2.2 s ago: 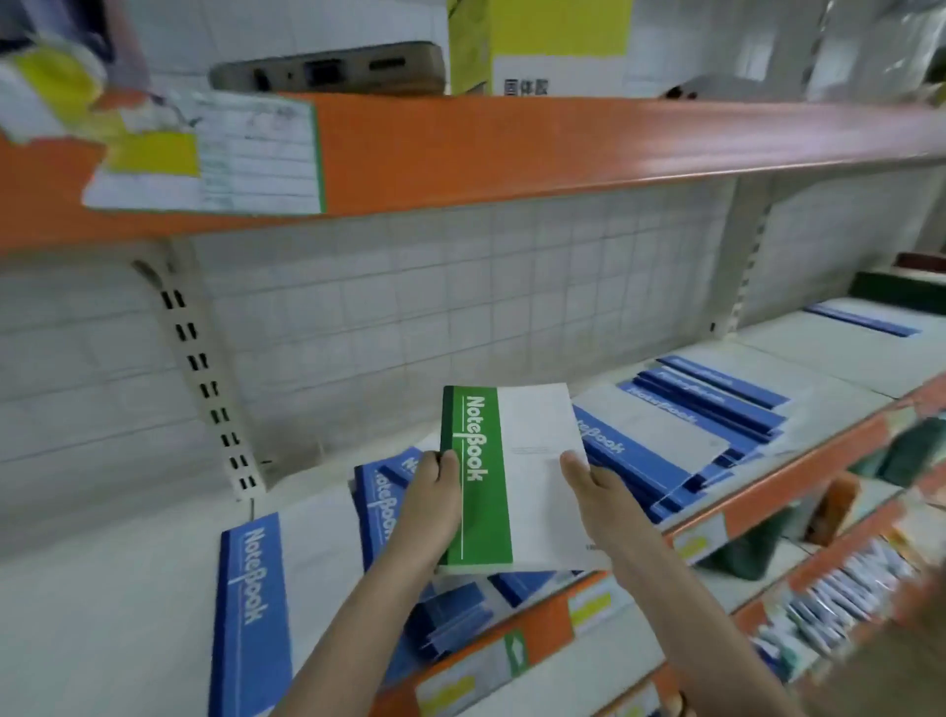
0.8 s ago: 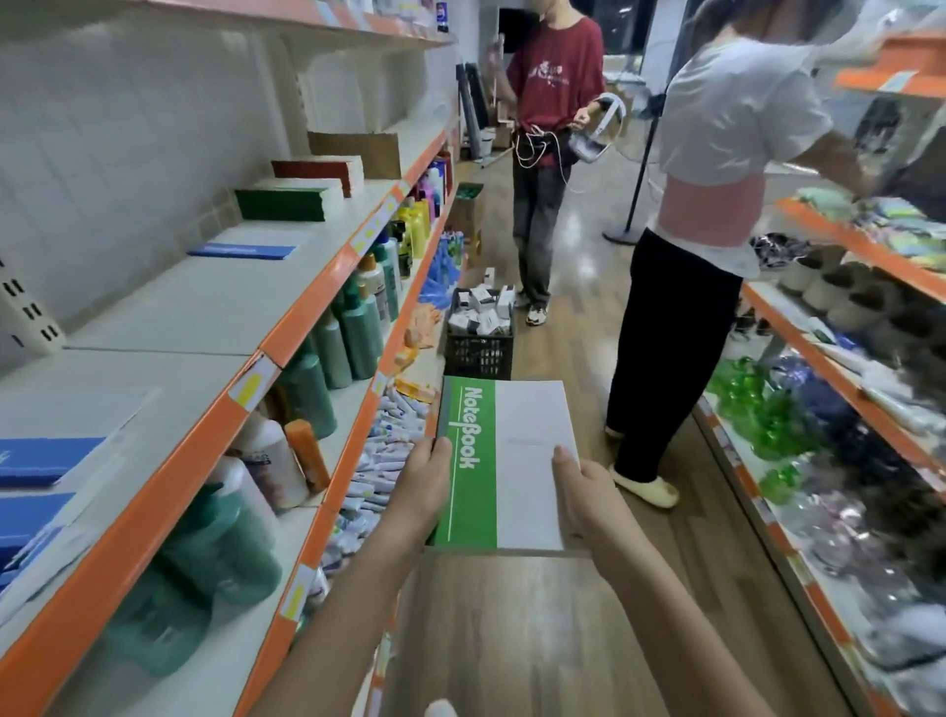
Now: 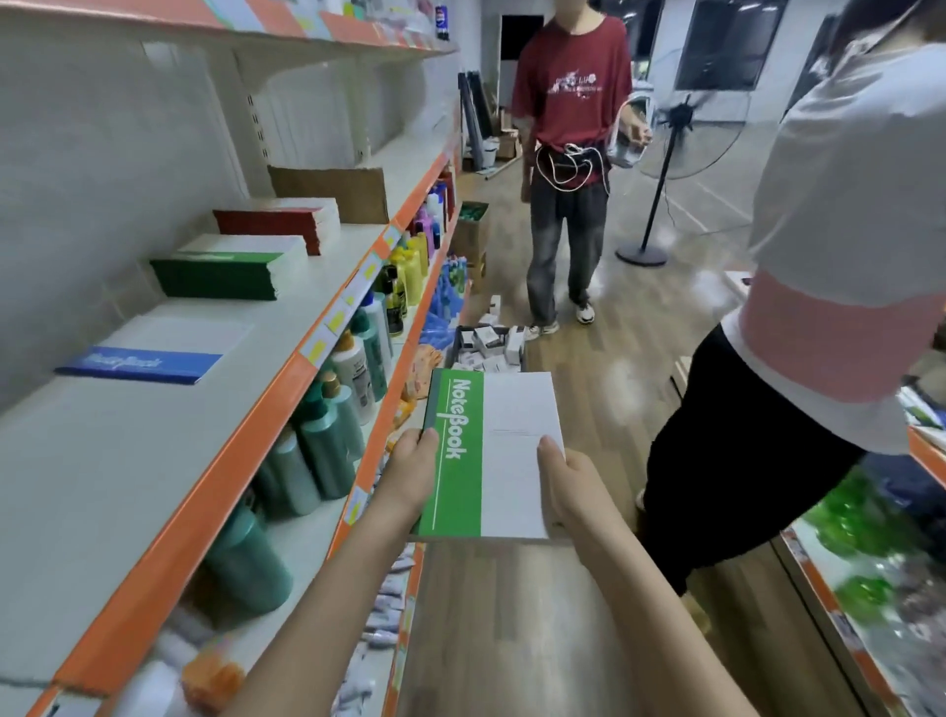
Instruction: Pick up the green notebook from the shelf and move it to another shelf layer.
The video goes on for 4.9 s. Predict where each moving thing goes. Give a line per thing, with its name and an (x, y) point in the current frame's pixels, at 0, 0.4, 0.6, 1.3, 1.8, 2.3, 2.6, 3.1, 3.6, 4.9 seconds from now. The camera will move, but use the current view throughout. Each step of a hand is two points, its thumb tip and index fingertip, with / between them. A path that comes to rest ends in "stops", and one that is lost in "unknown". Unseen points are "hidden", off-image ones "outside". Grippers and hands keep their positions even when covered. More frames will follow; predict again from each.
green and white notebook bundle: (489, 454) (486, 335) (474, 305) (381, 230) (285, 230) (261, 214) (252, 220) (245, 226) stops
left hand: (431, 428)/(449, 443) (439, 323)/(458, 328) (431, 294)/(446, 306) (341, 221)/(357, 224) (235, 231)/(240, 240) (207, 231)/(230, 238) (206, 233)/(219, 258) (198, 243)/(219, 260) (191, 245)/(206, 256) (186, 252)/(228, 257)
right hand: (547, 436)/(521, 456) (525, 318)/(507, 337) (508, 285)/(495, 304) (406, 209)/(406, 229) (300, 210)/(300, 231) (258, 210)/(277, 212) (251, 219)/(260, 227) (244, 233)/(244, 235) (236, 220)/(228, 229) (237, 228)/(241, 245)

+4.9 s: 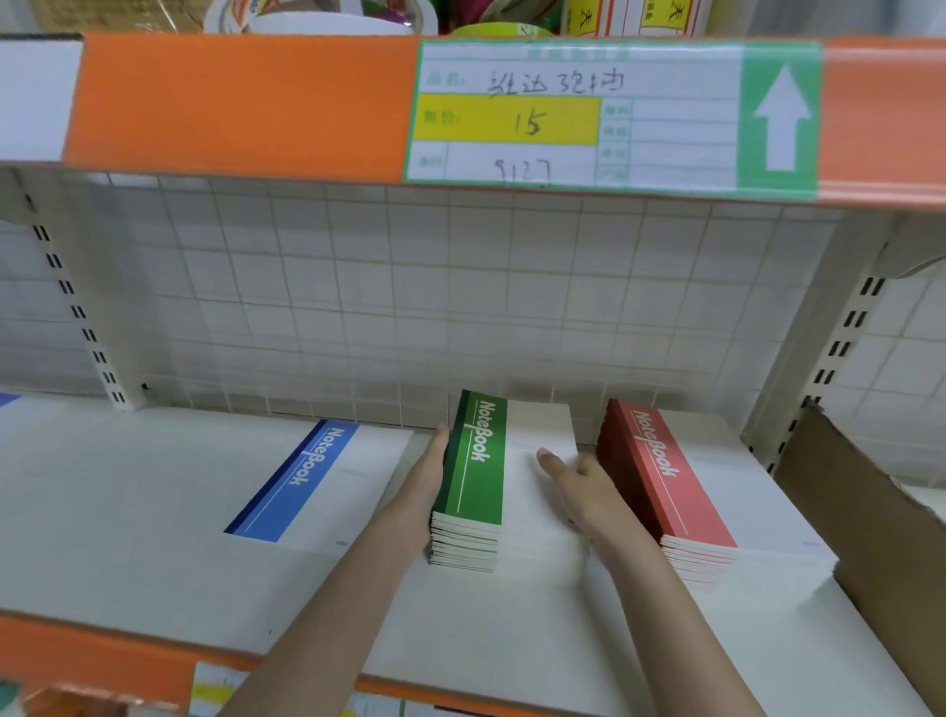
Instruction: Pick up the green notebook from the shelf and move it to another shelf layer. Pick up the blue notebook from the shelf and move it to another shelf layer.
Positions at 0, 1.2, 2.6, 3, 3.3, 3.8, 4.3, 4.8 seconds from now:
green and white notebook bundle: (511, 460) (482, 460) hidden hidden hidden hidden hidden hidden
left hand: (446, 421)/(483, 463) (135, 500)/(142, 473) outside outside outside outside outside outside
right hand: (540, 444)/(558, 462) (199, 475)/(219, 447) outside outside outside outside outside outside

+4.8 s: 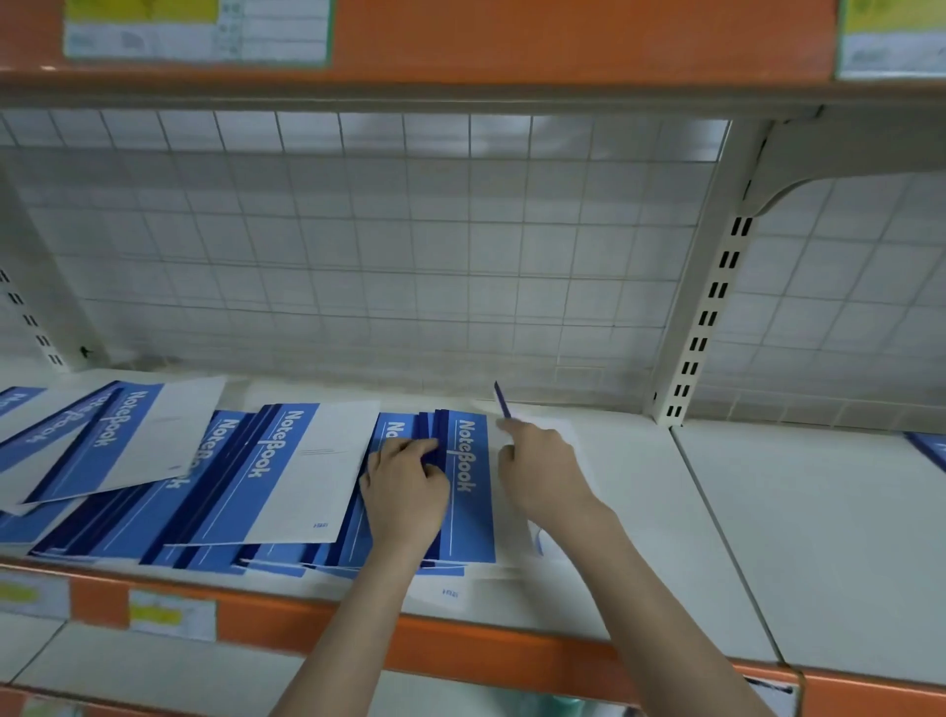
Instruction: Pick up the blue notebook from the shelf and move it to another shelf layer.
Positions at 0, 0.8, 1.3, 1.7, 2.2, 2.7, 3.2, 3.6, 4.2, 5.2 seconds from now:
blue and white notebook bundle: (544, 470) (540, 478) (542, 474) (537, 475) (533, 478) (499, 481) (492, 407) (484, 413) (593, 460) outside
left hand: (422, 463)/(432, 433) (399, 473)/(427, 439) (435, 466)/(442, 437) (406, 481)/(431, 441) (445, 434)/(471, 461) (459, 465)/(472, 456) (446, 402)/(447, 381) (469, 425)/(452, 410) (540, 401)/(547, 418) outside
right hand: (513, 443)/(498, 427) (439, 476)/(470, 475) (482, 451)/(466, 407) (455, 487)/(460, 454) (467, 451)/(484, 385) (479, 466)/(480, 426) (542, 406)/(544, 416) (536, 422)/(517, 421) (670, 453)/(670, 467) outside

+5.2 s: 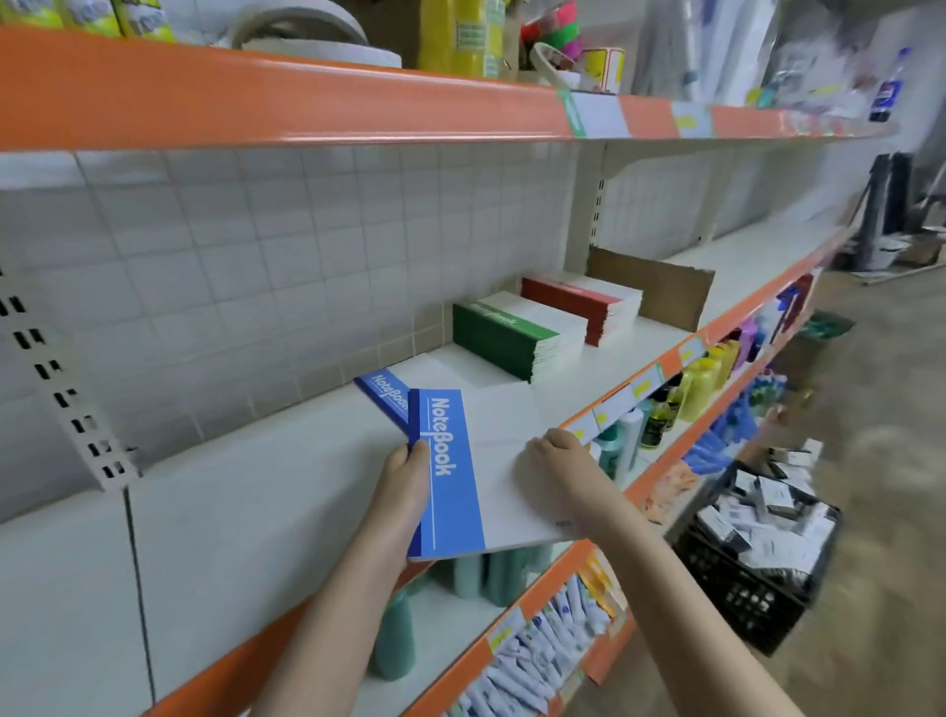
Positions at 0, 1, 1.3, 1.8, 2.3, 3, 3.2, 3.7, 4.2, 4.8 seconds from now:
blue and white notebook bundle: (485, 469) (449, 398) (430, 394) (414, 402) (413, 408) (423, 397) stops
left hand: (421, 439)/(436, 452) (397, 402)/(411, 406) (380, 400)/(389, 404) (372, 398)/(381, 419) (376, 401)/(387, 409) (446, 431)/(419, 370) (445, 429)/(420, 377) (447, 425)/(420, 381) (418, 396)/(382, 382) (346, 400)/(329, 395)
right hand: (533, 436)/(528, 449) (479, 362)/(496, 367) (456, 353)/(463, 366) (448, 364)/(460, 374) (447, 369)/(453, 376) (476, 422)/(433, 359) (475, 418)/(433, 357) (476, 419)/(433, 356) (445, 376)/(436, 350) (389, 388)/(366, 374)

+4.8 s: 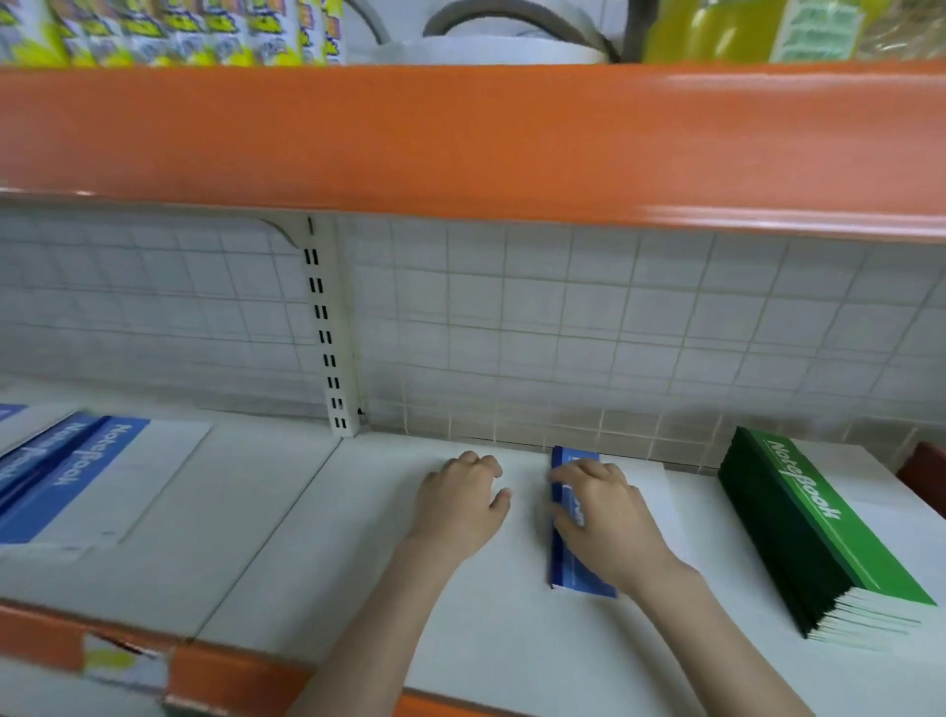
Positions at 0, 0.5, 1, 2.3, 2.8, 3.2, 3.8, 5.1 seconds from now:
blue and white notebook bundle: (100, 480) (100, 480) (100, 480) (97, 484) (124, 470) (95, 479) (57, 464) (10, 465)
left hand: (506, 478)/(499, 459) (222, 482)/(230, 463) outside (31, 451)/(45, 454) (30, 460)/(53, 449) (23, 459)/(52, 451) (20, 453)/(10, 450) outside
right hand: (556, 494)/(545, 462) (260, 486)/(262, 457) (21, 502)/(33, 481) (9, 474)/(64, 457) (71, 438)/(95, 431) (13, 455)/(46, 442) (27, 433)/outside outside

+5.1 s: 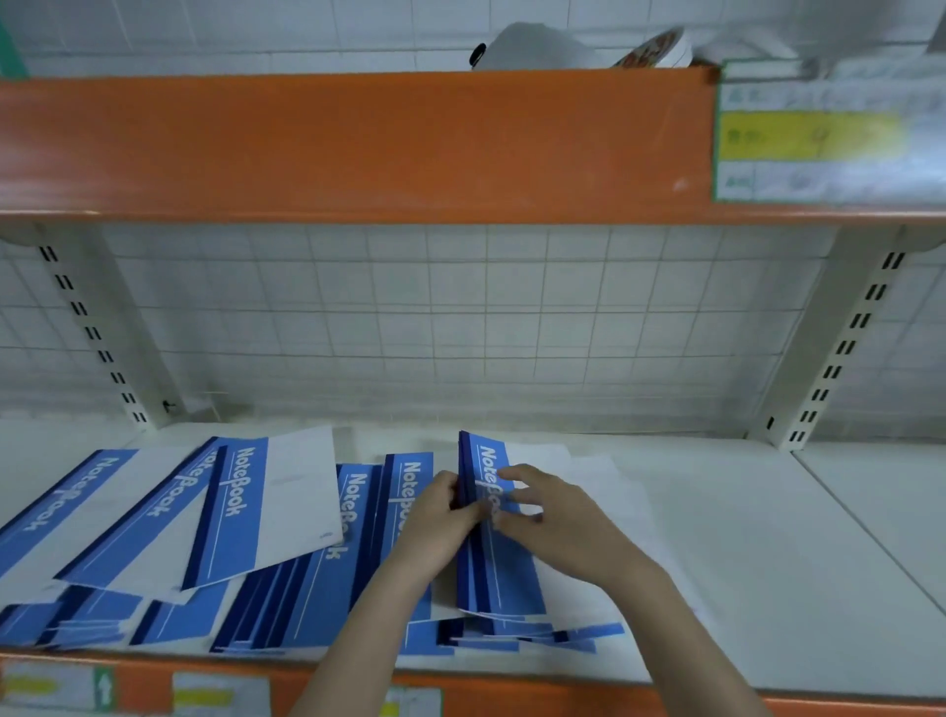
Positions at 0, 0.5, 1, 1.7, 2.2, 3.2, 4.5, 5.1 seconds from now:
blue and white notebook bundle: (535, 525) (509, 436) (520, 448) outside outside outside outside outside
left hand: (490, 495)/(481, 494) (485, 419)/(476, 416) (506, 452)/(499, 457) (863, 543)/(866, 582) outside outside outside outside
right hand: (494, 510)/(494, 474) (562, 433)/(555, 438) (588, 448)/(563, 456) outside outside outside outside outside

